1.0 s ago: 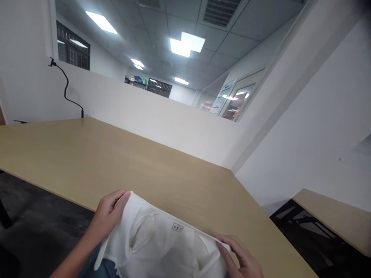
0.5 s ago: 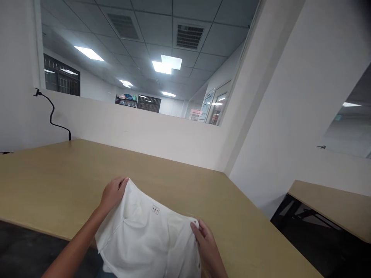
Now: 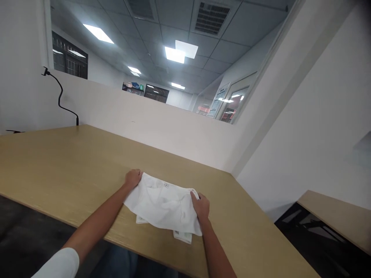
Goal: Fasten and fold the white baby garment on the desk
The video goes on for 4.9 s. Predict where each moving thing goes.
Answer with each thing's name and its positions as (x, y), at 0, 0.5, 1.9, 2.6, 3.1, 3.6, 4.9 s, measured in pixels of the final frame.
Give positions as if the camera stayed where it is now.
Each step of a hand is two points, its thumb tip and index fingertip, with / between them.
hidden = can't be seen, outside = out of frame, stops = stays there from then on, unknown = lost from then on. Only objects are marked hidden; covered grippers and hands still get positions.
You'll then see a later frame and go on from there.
white patterned baby garment: (164, 206) (163, 202) (161, 201) (168, 204) (166, 207) (165, 199) (162, 196)
left hand: (142, 171)/(140, 174) (141, 173)/(139, 175) (137, 172)/(135, 177) (152, 168)/(150, 173) (145, 198)/(143, 196) (151, 178)/(147, 180) (139, 175)/(139, 175)
right hand: (192, 191)/(194, 200) (193, 193)/(195, 199) (195, 191)/(198, 200) (191, 187)/(189, 190) (187, 206)/(191, 211) (194, 199)/(192, 200) (200, 200)/(198, 195)

